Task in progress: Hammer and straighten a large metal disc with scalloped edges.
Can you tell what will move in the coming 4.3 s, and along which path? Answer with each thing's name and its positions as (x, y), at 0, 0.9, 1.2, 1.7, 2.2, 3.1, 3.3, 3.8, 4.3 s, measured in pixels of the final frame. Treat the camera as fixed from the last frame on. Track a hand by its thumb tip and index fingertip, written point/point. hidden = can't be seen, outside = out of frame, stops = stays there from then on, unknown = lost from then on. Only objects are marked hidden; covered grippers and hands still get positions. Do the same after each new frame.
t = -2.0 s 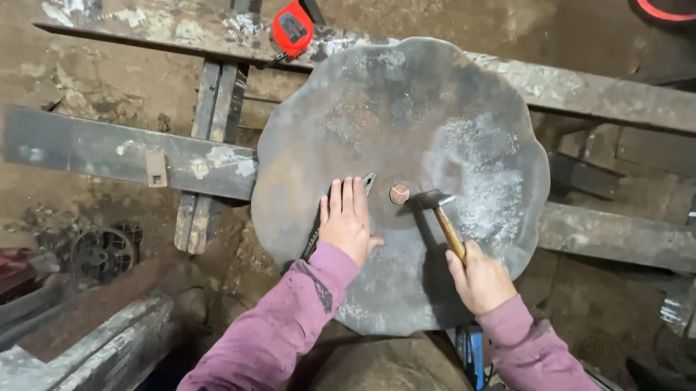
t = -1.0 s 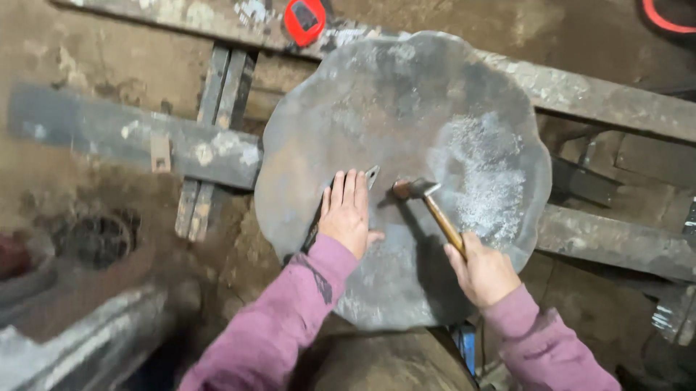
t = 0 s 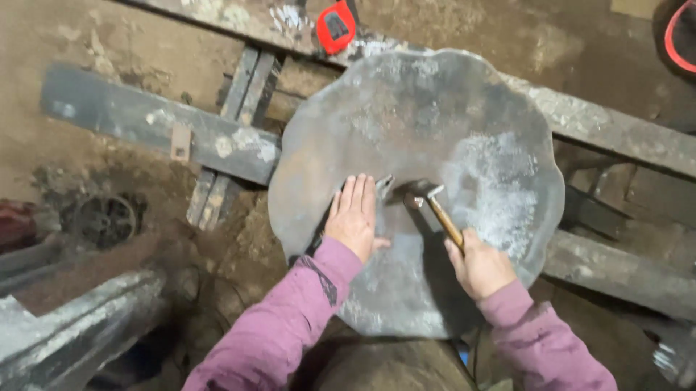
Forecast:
large scalloped metal disc: (415, 193) (415, 193) (415, 193) (415, 193) (415, 193) (367, 200) (368, 201) (369, 194) (370, 202)
wooden-handled hammer: (444, 219) (462, 229) (446, 227) (478, 232) (458, 210) (435, 176) (435, 159) (427, 181) (452, 161)
orange and black pliers: (355, 211) (352, 208) (353, 203) (356, 206) (306, 213) stops
left hand: (388, 242)/(367, 174) (387, 241)/(365, 173) (387, 236)/(366, 170) (377, 214)/(365, 178) (307, 254)/(256, 243) (284, 228)/(257, 226) (278, 221)/(250, 218) (278, 212)/(248, 206) (277, 211)/(249, 201)
right hand: (450, 243)/(464, 240) (465, 256)/(480, 250) (461, 251)/(471, 244) (476, 269)/(490, 259) (478, 240)/(491, 227) (469, 190)/(474, 173) (466, 188)/(475, 173) (460, 196)/(460, 173) (467, 195)/(475, 178)

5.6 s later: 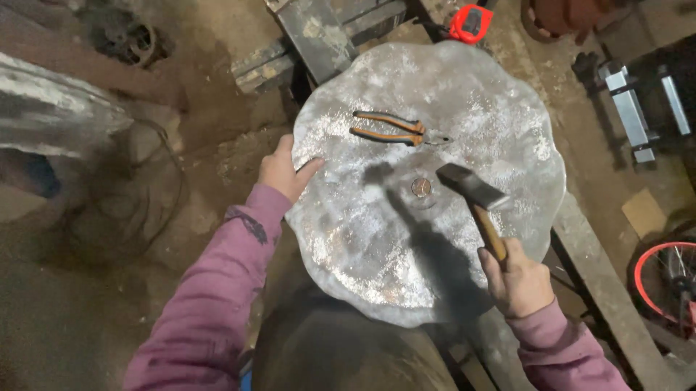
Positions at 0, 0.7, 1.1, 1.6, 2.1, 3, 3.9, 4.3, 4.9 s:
wooden-handled hammer: (486, 227) (465, 225) (468, 221) (481, 229) (502, 214) (459, 216) (466, 201) (453, 215) (464, 223)
left hand: (321, 162)/(298, 145) (328, 141)/(308, 115) (311, 160)/(280, 146) (326, 153)/(295, 130) (328, 149)/(300, 124) (326, 152)/(289, 128) (336, 136)/(305, 98) (340, 129)/(311, 86) (334, 142)/(304, 126)
right hand: (476, 256)/(490, 248) (475, 246)/(487, 238) (474, 255)/(485, 244) (474, 247)/(486, 238) (476, 240)/(487, 239) (466, 245)/(479, 240) (468, 244)/(482, 239) (453, 238)/(465, 233) (462, 259)/(474, 255)

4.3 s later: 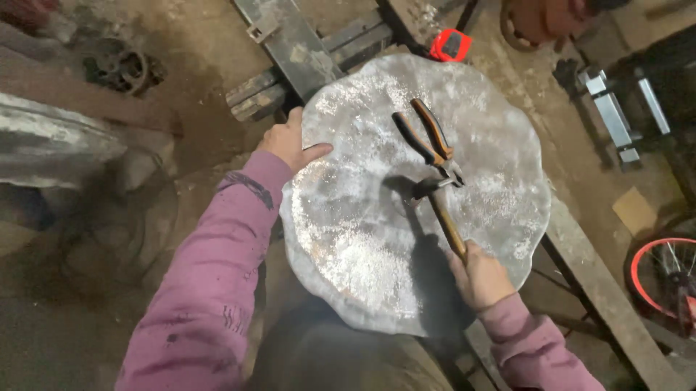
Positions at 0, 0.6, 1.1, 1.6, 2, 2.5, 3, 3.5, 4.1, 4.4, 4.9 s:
wooden-handled hammer: (446, 220) (457, 228) (452, 232) (480, 247) (468, 226) (464, 225) (451, 241) (466, 253) (450, 242) (468, 244) (465, 240)
left hand: (326, 141)/(293, 98) (321, 155)/(288, 140) (329, 155)/(290, 134) (331, 154)/(296, 125) (329, 152)/(294, 123) (329, 151)/(294, 121) (333, 144)/(301, 113) (334, 147)/(304, 112) (336, 144)/(304, 109) (334, 143)/(303, 111) (332, 148)/(302, 117)
right hand: (448, 243)/(459, 237) (458, 265)/(470, 260) (455, 267)/(466, 260) (464, 269)/(474, 258) (458, 260)/(471, 257) (459, 256)/(472, 257) (448, 266)/(458, 258) (465, 282)/(475, 282) (447, 271)/(459, 273) (457, 270)/(470, 271) (459, 267)/(471, 271)

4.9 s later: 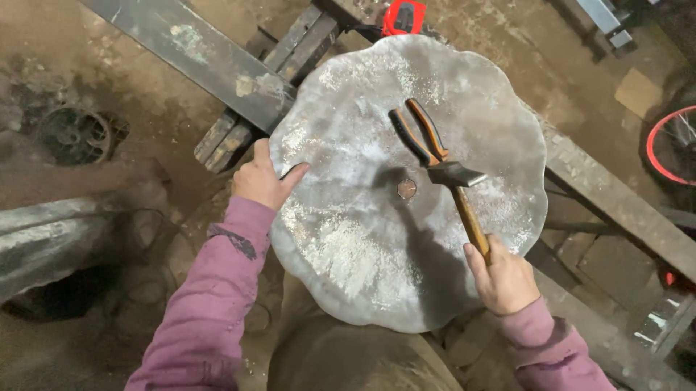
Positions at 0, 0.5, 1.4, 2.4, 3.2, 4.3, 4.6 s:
large scalloped metal disc: (407, 184) (408, 183) (411, 194) (413, 211) (418, 207) (588, 242) (539, 268)
wooden-handled hammer: (468, 216) (454, 211) (528, 323) (565, 353) (559, 367) stops
orange and black pliers: (423, 138) (423, 138) (423, 138) (253, 72) (205, 74) stops
left hand: (306, 167)/(265, 147) (309, 175)/(271, 150) (326, 168)/(291, 122) (272, 116)/(243, 78) (336, 127)/(320, 118) (396, 147)/(378, 68) (339, 130)/(328, 71)
right hand: (469, 248)/(482, 245) (461, 257)/(473, 253) (556, 355)/(581, 354) (550, 321)/(571, 317) (526, 277)/(519, 274) outside/(643, 374) outside/(616, 373)

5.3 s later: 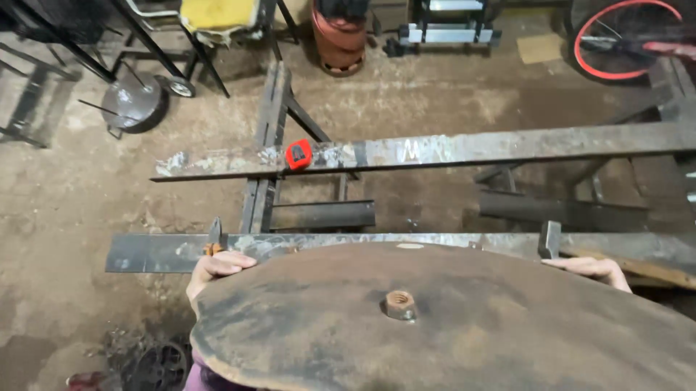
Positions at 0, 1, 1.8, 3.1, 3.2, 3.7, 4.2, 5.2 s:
large scalloped metal disc: (435, 331) (407, 347) (442, 167) (401, 257) (401, 265) (410, 259) (410, 257) (404, 264)
wooden-handled hammer: (614, 262) (614, 262) (614, 262) (614, 262) (614, 262) (614, 262) (614, 262) (630, 273)
left hand: (240, 279)/(232, 275) (216, 356)/(226, 339) (231, 208)/(238, 215) (303, 228)/(290, 240) (304, 230)/(291, 242) (308, 227)/(294, 239) (307, 226)/(294, 239) (312, 237)/(278, 236)
right hand: (616, 298)/(599, 286) (590, 387)/(580, 362) (608, 227)/(600, 244) (498, 250)/(519, 255) (470, 258)/(497, 240) (387, 280)/(391, 239) (389, 283)/(394, 245) (604, 279)/(621, 260)

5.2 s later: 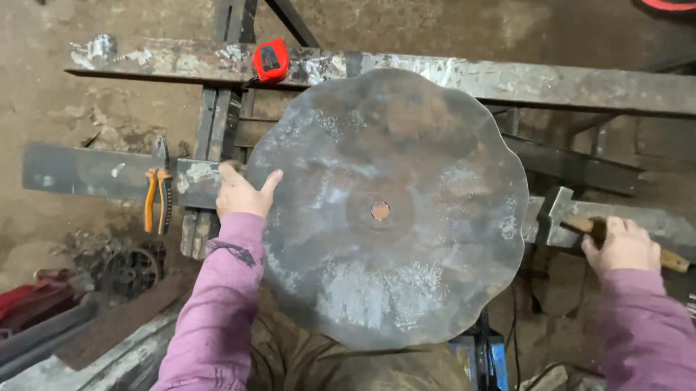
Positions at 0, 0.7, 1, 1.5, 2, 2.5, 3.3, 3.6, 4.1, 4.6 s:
large scalloped metal disc: (385, 209) (379, 200) (374, 201) (373, 201) (371, 202) (373, 198) stops
wooden-handled hammer: (609, 234) (558, 225) (417, 235) (388, 223) (392, 218) (388, 214) (404, 209) (386, 212) (452, 219) (472, 233)
left hand: (280, 174)/(239, 169) (352, 201)/(339, 119) (347, 204)/(338, 121) unknown
right hand: (586, 242)/(610, 224) (554, 247)/(566, 241) (438, 267)/(444, 268) (414, 251)/(422, 233) (416, 243)/(430, 236) (415, 241)/(429, 233) (420, 236)/(435, 226) (413, 240)/(429, 233) (466, 246)/(483, 239) (480, 260)/(498, 256)

